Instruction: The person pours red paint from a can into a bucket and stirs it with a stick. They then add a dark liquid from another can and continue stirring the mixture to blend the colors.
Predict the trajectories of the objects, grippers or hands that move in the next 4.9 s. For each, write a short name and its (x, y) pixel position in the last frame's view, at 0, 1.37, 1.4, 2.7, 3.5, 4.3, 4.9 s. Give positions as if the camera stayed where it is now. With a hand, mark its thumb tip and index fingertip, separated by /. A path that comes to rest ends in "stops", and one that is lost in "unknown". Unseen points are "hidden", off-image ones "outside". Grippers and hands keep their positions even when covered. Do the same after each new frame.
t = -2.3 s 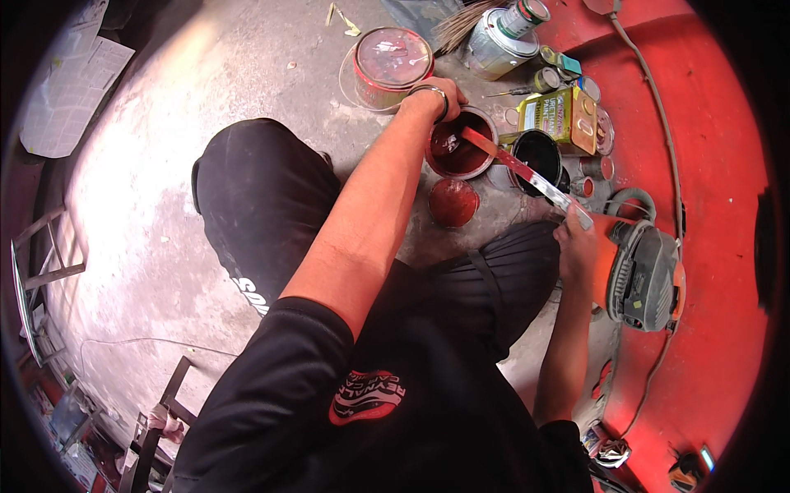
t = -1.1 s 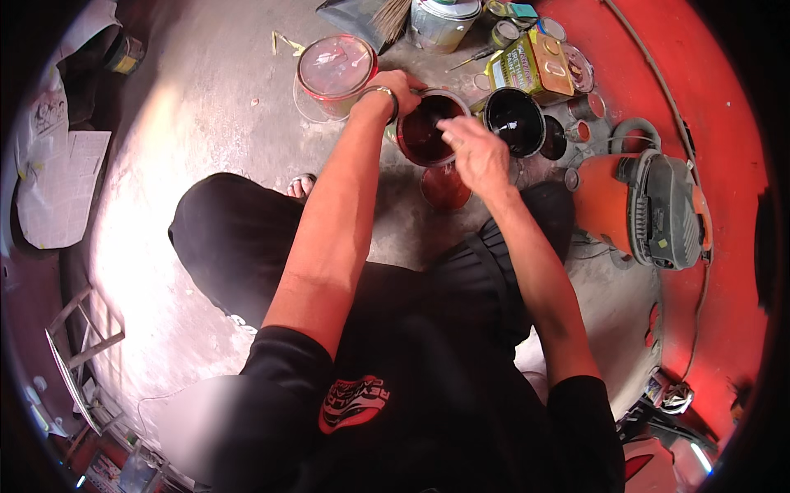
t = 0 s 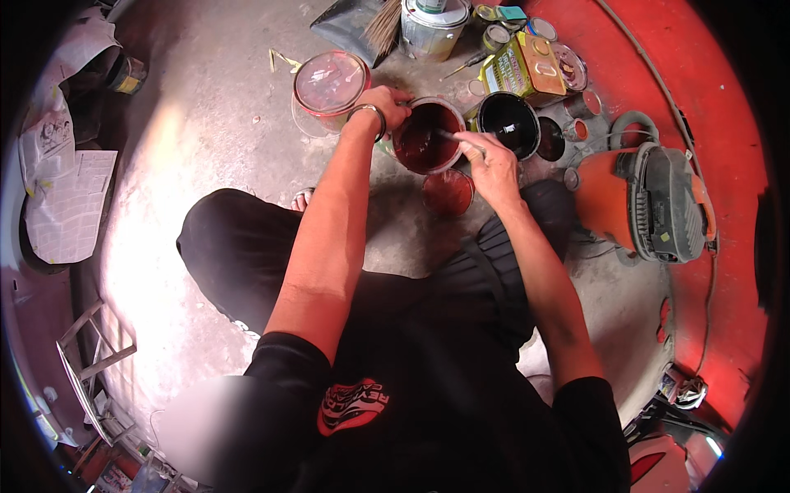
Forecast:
metal stirring stick: (447, 136) (453, 144) (453, 147) (444, 149) (426, 125) (451, 121) (441, 143)
right hand: (462, 152)/(455, 144) (467, 153)/(464, 145) (466, 152)/(464, 144) (462, 151)/(458, 144) (442, 142)/(427, 136) (454, 130)/(452, 119) (457, 154)/(436, 149)

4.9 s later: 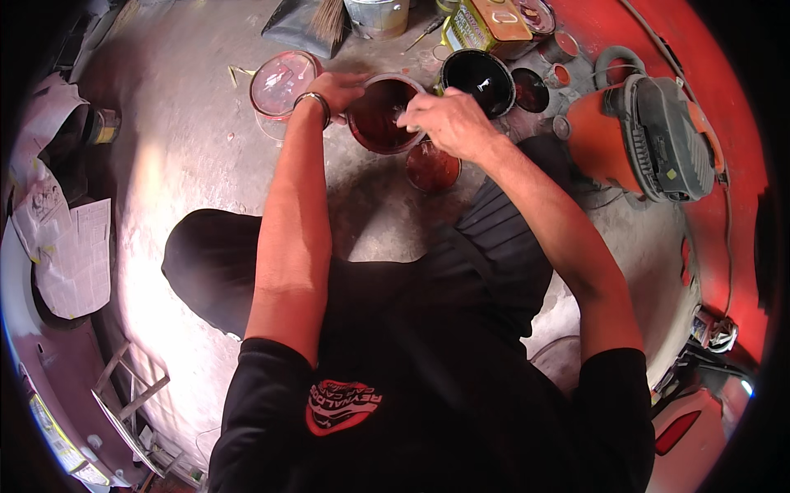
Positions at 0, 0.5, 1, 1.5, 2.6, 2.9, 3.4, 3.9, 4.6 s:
metal stirring stick: (401, 118) (412, 127) (415, 130) (415, 130) (415, 130) (415, 130) (419, 130) (397, 119) (441, 97)
open green can of red paint: (386, 115) (406, 111) (406, 108) (416, 107) (425, 104) (417, 113) (403, 118) (406, 116) (403, 109)
left hand: (362, 93)/(368, 75) (380, 90)/(383, 75) (382, 87)/(381, 75) (389, 85)/(380, 81) (400, 85)/(393, 78) (400, 92)/(392, 87) (377, 96)/(383, 78) (384, 91)/(389, 75) (376, 86)/(381, 72)
right hand: (425, 125)/(403, 125) (433, 126)/(425, 121) (478, 47)/(479, 28) (512, 39)/(514, 26) unknown

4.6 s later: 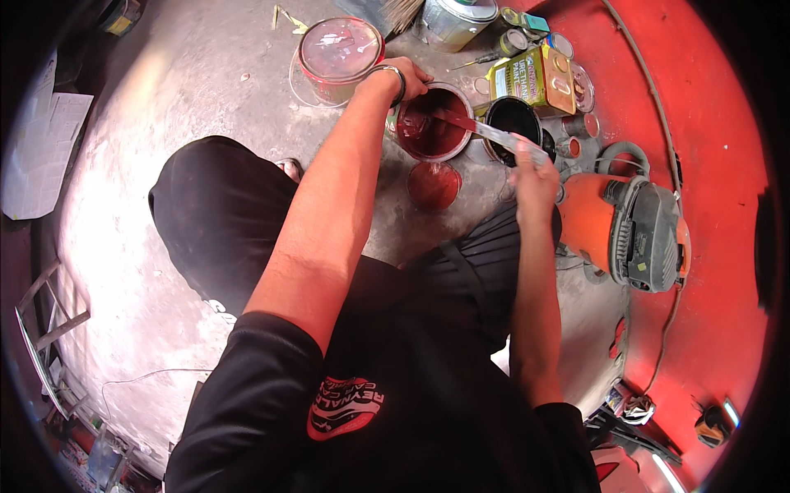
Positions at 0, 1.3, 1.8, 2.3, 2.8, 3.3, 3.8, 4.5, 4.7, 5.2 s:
metal stirring stick: (484, 131) (462, 100) stops
open green can of red paint: (432, 122) (417, 110) (437, 115) (465, 118) stops
open can of black paint: (511, 129) (505, 132) (516, 154) (540, 164) (534, 149) (528, 139) (524, 135) (519, 137) (518, 136) (527, 140)
left hand: (422, 91)/(430, 80) (393, 80)/(395, 71) (406, 92)/(401, 84) (435, 120)/(430, 123) (527, 199)/(503, 155) (533, 183)/(520, 157) (530, 181)/(521, 162) (522, 181)/(518, 166) stops
right hand: (519, 143)/(511, 137) (526, 152)/(530, 154) (543, 165)/(545, 156) (572, 170)/(576, 163) (563, 147)/(576, 149) (551, 131)/(565, 132) (545, 123)/(559, 123) (537, 123)/(549, 122) (533, 118)/(547, 121) (554, 133)/(561, 125)

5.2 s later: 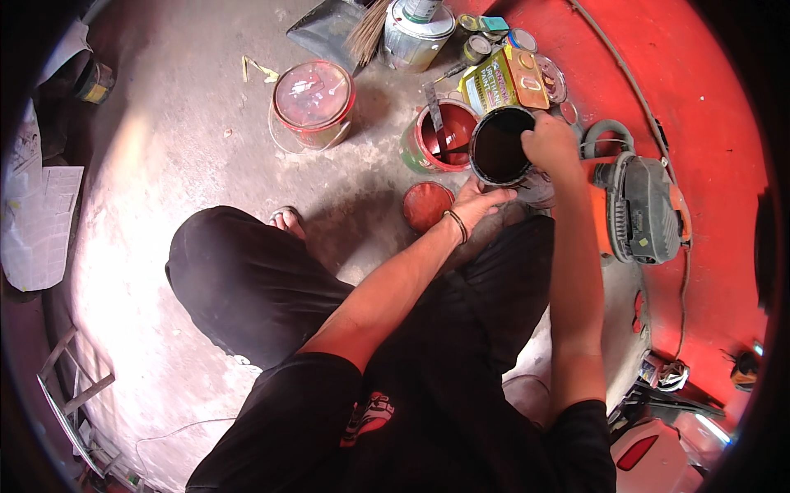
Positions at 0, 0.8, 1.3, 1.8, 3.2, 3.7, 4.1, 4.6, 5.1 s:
metal stirring stick: (437, 121) (437, 121) (437, 121) (425, 104) (454, 148) (446, 146) (431, 156) (448, 144) (446, 147)
open can of black paint: (505, 148) (508, 168) (511, 175) stops
lidded red paint bucket with wire handle: (314, 102) (314, 102) (321, 99) (333, 80) (339, 70) stops
left hand: (511, 193)/(500, 171) (281, 152)/(282, 152) (286, 86)/(283, 86) (327, 48)/(319, 26) (443, 109)/(449, 98) (448, 104)/(454, 99) (447, 102)/(455, 97) (450, 97)/(452, 98) (454, 99)/(457, 100)
right hand: (531, 132)/(537, 122) (520, 188)/(521, 164) (553, 185)/(560, 178) (418, 99)/(428, 85) (463, 162)/(461, 148) (461, 154)/(460, 145) (444, 158)/(444, 149) (455, 153)/(456, 145) (461, 153)/(463, 149)

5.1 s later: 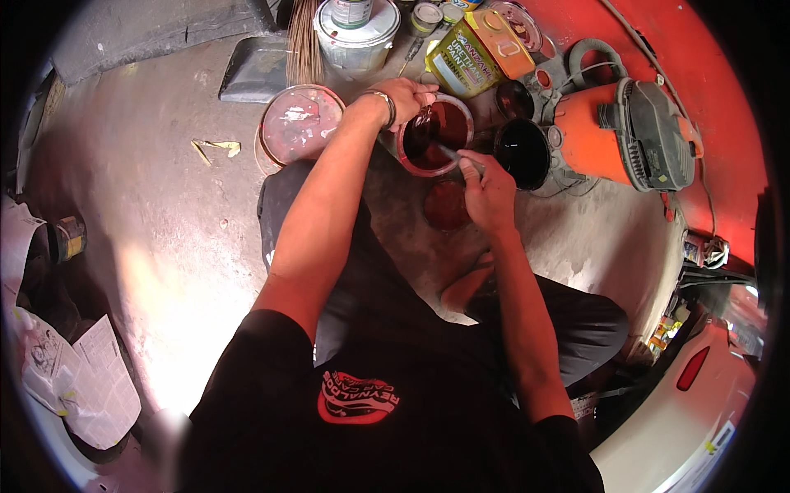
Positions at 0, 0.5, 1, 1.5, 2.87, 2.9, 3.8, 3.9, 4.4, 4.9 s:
metal stirring stick: (447, 152) (448, 152) (487, 153) (481, 146) (465, 144) (456, 155) (463, 143) (453, 157) (459, 145) (454, 155)
right hand: (468, 160)/(467, 152) (474, 160)/(472, 153) (543, 179)/(534, 173) (514, 164)/(509, 152) (479, 157)/(477, 145) stops

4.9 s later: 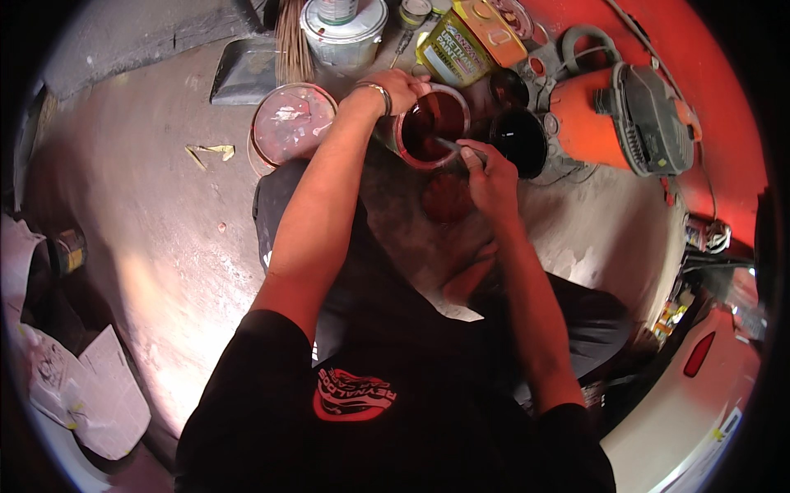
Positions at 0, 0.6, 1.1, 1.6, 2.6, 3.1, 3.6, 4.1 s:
metal stirring stick: (449, 145) (433, 117) (422, 129) (440, 141) (452, 144) (460, 146) (501, 135) (498, 144)
open green can of red paint: (431, 126) (412, 123) (419, 121) (425, 128) (437, 125) (436, 123) (427, 120) (434, 120)
left hand: (430, 90)/(424, 85) (414, 79)/(416, 77) (416, 81)/(417, 78) (431, 91)/(430, 86) (440, 88)/(430, 81) (438, 85)/(429, 78) (429, 81)/(421, 78) (440, 84)/(431, 81)
right hand: (474, 147)/(469, 138) (454, 140)/(440, 127) (431, 150)/(425, 137) (455, 151)/(446, 138) (475, 150)/(473, 141) (495, 149)/(487, 147) (573, 170)/(562, 166) (546, 159)/(537, 153)

